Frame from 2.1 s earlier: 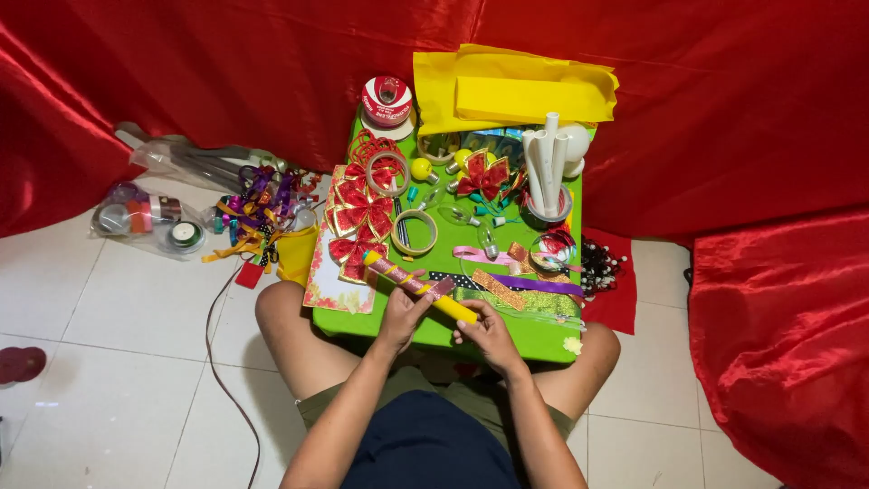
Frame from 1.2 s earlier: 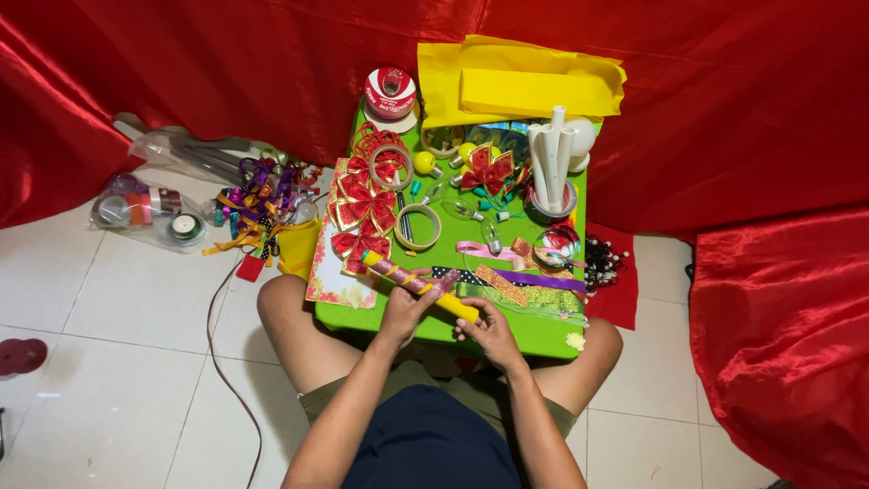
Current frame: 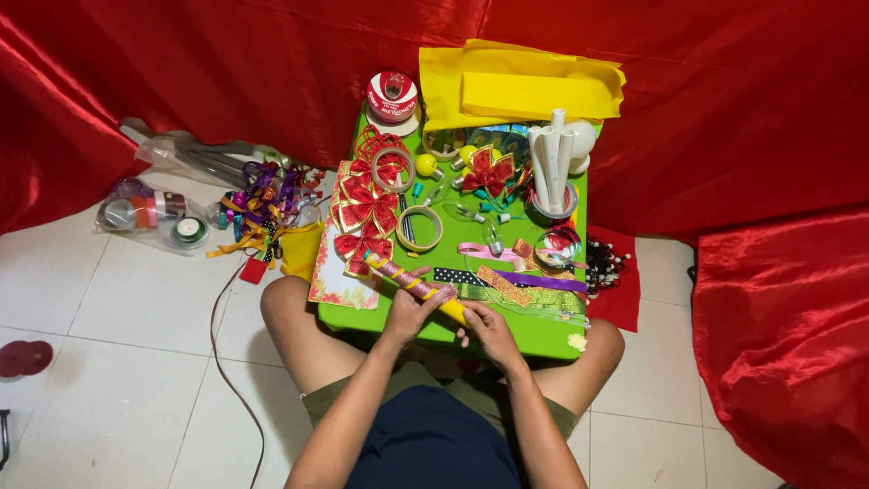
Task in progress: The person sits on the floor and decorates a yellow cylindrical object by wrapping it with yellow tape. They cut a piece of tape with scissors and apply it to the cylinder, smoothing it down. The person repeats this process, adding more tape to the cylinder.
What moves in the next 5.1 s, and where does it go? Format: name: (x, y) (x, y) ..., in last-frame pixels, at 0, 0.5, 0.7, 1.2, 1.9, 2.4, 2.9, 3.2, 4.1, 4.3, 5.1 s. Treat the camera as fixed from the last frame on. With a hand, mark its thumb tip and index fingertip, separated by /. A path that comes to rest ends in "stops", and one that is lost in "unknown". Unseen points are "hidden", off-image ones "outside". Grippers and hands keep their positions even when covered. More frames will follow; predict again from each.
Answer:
yellow cylinder wrapped with pink glitter ribbon: (421, 289) (424, 287) (426, 289) (427, 284) (437, 297) (439, 308) stops
pale yellow tape roll: (420, 228) (420, 228) (420, 228) (420, 228) (420, 228) (420, 228) (419, 227) (445, 265) (450, 308) (449, 306) (445, 314)
left hand: (448, 296)/(432, 269) (449, 301)/(433, 271) (449, 301)/(435, 272) (448, 303)/(431, 271) (453, 316)/(443, 286) (408, 271)/(414, 251) (407, 254)/(416, 248) (429, 293)/(436, 286) (423, 310)/(427, 289) (426, 311)/(431, 293) (432, 312)/(433, 286)
right hand: (468, 311)/(457, 304) (462, 319)/(461, 300) (464, 315)/(462, 299) (459, 320)/(463, 302) (464, 316)/(466, 302) (471, 324)/(470, 313) (476, 325)/(477, 316) (473, 315)/(476, 299) (463, 335)/(475, 304) (467, 332)/(471, 309) (462, 333)/(461, 314)

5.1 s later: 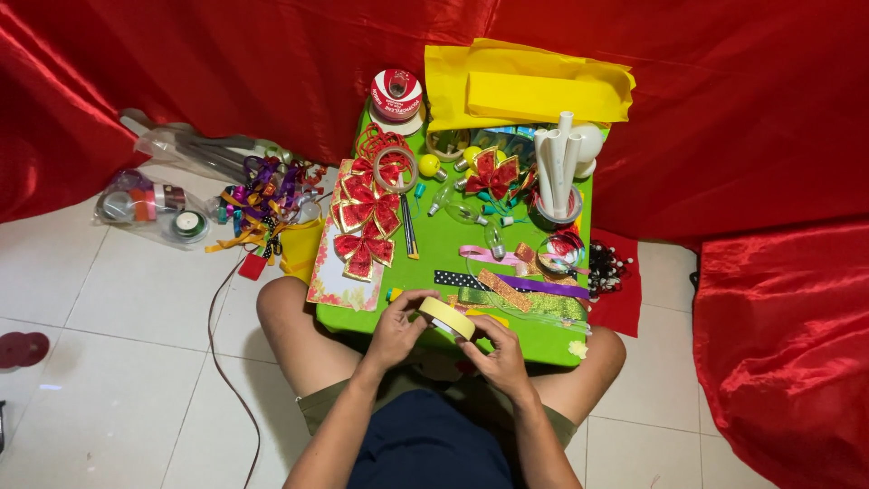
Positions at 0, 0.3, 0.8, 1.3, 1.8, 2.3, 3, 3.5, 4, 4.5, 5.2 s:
pale yellow tape roll: (445, 319) (454, 309) (450, 287) (462, 276) (456, 293) (461, 288) (470, 299) (459, 296) (459, 302) (459, 291) (461, 294)
left hand: (432, 316)/(433, 290) (441, 314)/(431, 278) (470, 325)/(435, 259) (463, 308)/(463, 241) (439, 313)/(465, 270) (444, 301)/(453, 282) (453, 304)/(461, 276) (461, 310)/(459, 273) (443, 306)/(454, 291) (457, 309)/(458, 290) (436, 300)/(452, 295)
right hand: (461, 340)/(461, 320) (463, 334)/(468, 319) (455, 320)/(459, 304) (477, 294)/(479, 262) (478, 294)/(475, 273) (476, 302)/(484, 272) (496, 314)/(484, 299) (471, 314)/(473, 292) (469, 323)/(470, 295) (464, 319)/(464, 301) (460, 321)/(463, 307)

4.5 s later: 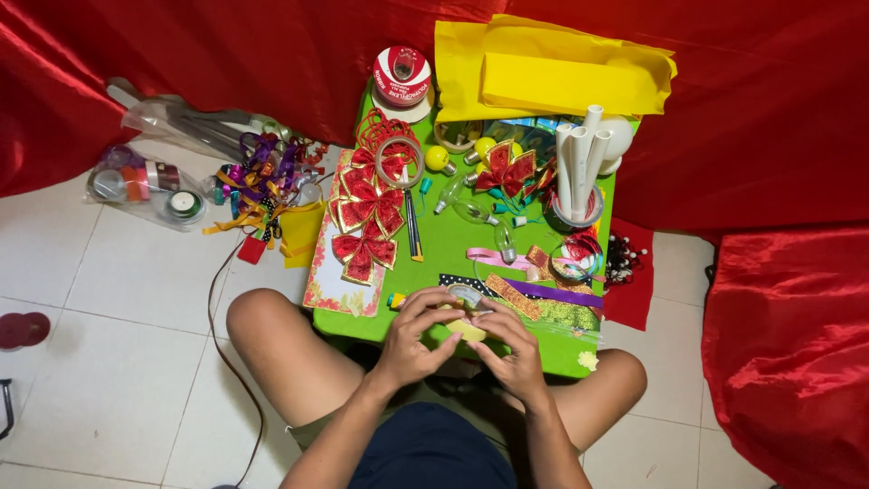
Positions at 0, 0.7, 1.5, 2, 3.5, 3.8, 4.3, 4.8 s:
pale yellow tape roll: (464, 314) (466, 315) (468, 321) (479, 321) (487, 320) (490, 319) (487, 320) (479, 321)
left hand: (462, 334)/(463, 315) (439, 320)/(456, 317) (456, 339)/(458, 321) (455, 338)/(453, 321) (455, 326)/(454, 325) stops
right hand: (468, 342)/(470, 324) (464, 344)/(468, 330) (464, 351)/(469, 339) (470, 353)/(478, 339) (471, 348)/(479, 338) (477, 346)/(487, 332) stops

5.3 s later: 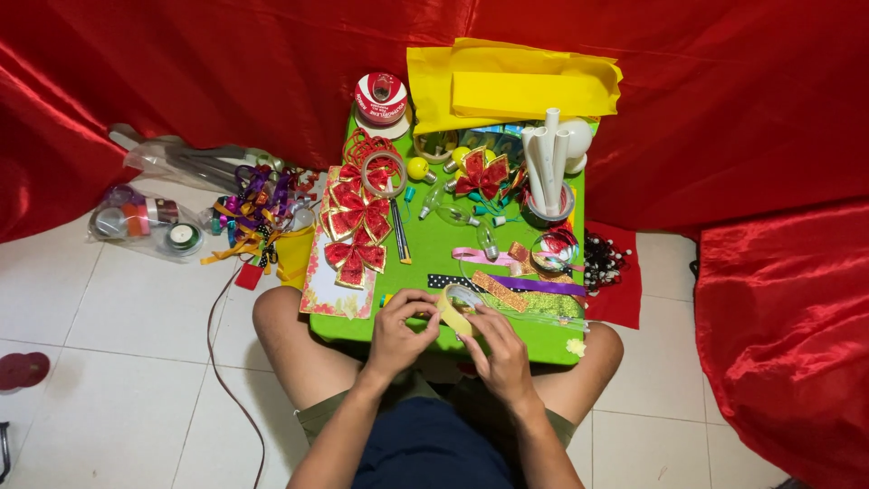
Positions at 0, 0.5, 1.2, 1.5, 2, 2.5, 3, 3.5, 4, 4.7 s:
pale yellow tape roll: (460, 310) (457, 315) (430, 306) (397, 304) (375, 298) (404, 287) (439, 298) (440, 298) (439, 297) (434, 293)
black utility knife with yellow end: (401, 231) (401, 231) (401, 231) (401, 231) (405, 228) (472, 295) (476, 347) (480, 342) (481, 341) (464, 337)
left hand: (436, 315)/(438, 313) (434, 315)/(436, 314) (419, 333)/(425, 308) (400, 338)/(397, 315) (379, 330)/(378, 311) (387, 304)/(401, 296) (420, 309)/(439, 323) (439, 322)/(440, 325) (433, 322)/(437, 324) (432, 313)/(439, 323)
right hand: (461, 336)/(466, 316) (468, 336)/(467, 312) (448, 298)/(433, 281) (406, 257)/(410, 239) (406, 251)/(410, 233) (482, 324)/(476, 294) (493, 362)/(480, 340) (490, 357)/(478, 336) (491, 356)/(478, 334) (476, 354)/(466, 332)

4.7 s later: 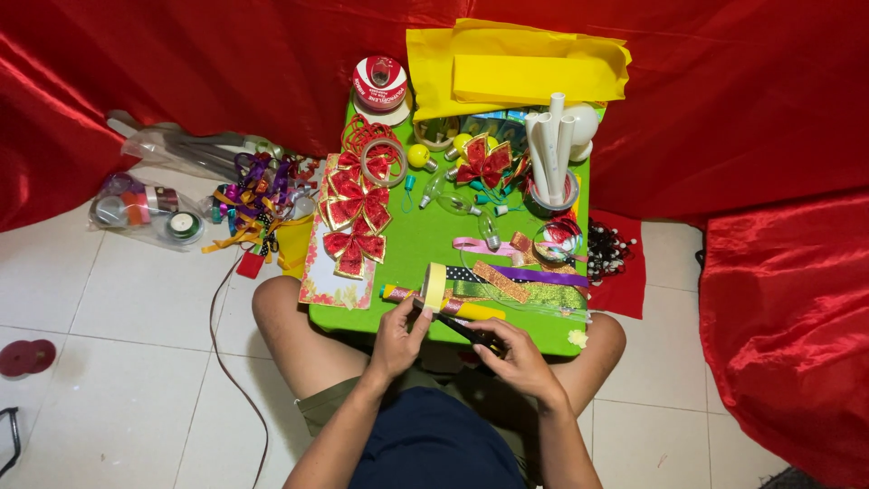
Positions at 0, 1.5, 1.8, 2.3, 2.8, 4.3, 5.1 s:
pale yellow tape roll: (433, 287) (381, 274) (377, 279) (375, 269) (400, 253) stops
black utility knife with yellow end: (463, 331) (429, 253) (402, 228) (437, 220) (418, 235) stops
left hand: (430, 307)/(438, 317) (383, 301)/(392, 297) (376, 302)/(388, 298) (376, 292)/(387, 291) (394, 266)/(407, 260) (449, 337)/(446, 313) (405, 312)/(411, 299)
right hand: (475, 348)/(465, 326) (445, 275)/(446, 257) (417, 247)/(418, 233) (437, 240)/(441, 223) (426, 256)/(428, 239) (465, 349)/(460, 336) (475, 336)/(482, 323)

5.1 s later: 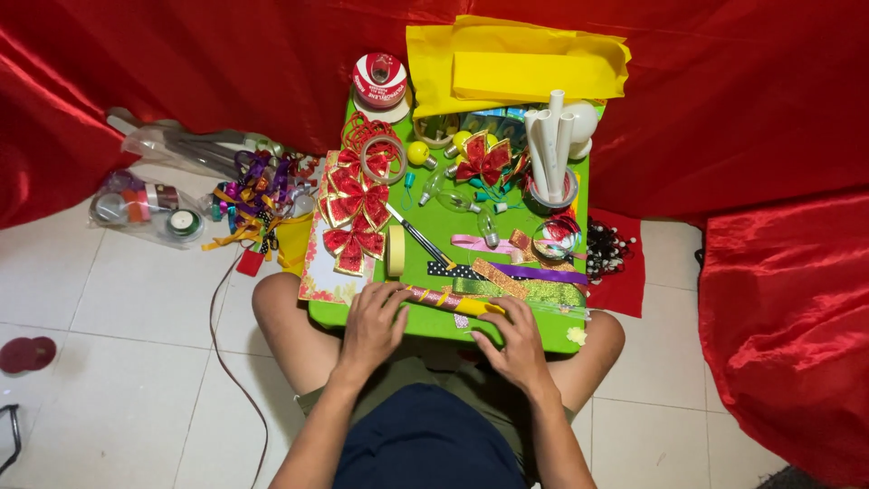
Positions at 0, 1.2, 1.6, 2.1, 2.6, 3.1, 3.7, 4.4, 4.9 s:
yellow cylinder wrapped with pink glitter ribbon: (445, 302) (437, 310) (438, 322) stops
left hand: (404, 308)/(410, 295) (385, 306)/(402, 298) (396, 307)/(404, 282) (411, 298)/(411, 271) (415, 301)/(416, 275) (435, 321)/(439, 298) (443, 329)/(437, 299) (426, 312)/(423, 293) (423, 319)/(429, 288)
right hand: (474, 332)/(481, 319) (470, 342)/(474, 335) (493, 360)/(482, 364) (488, 348)/(475, 361) (483, 349)/(473, 362) stops

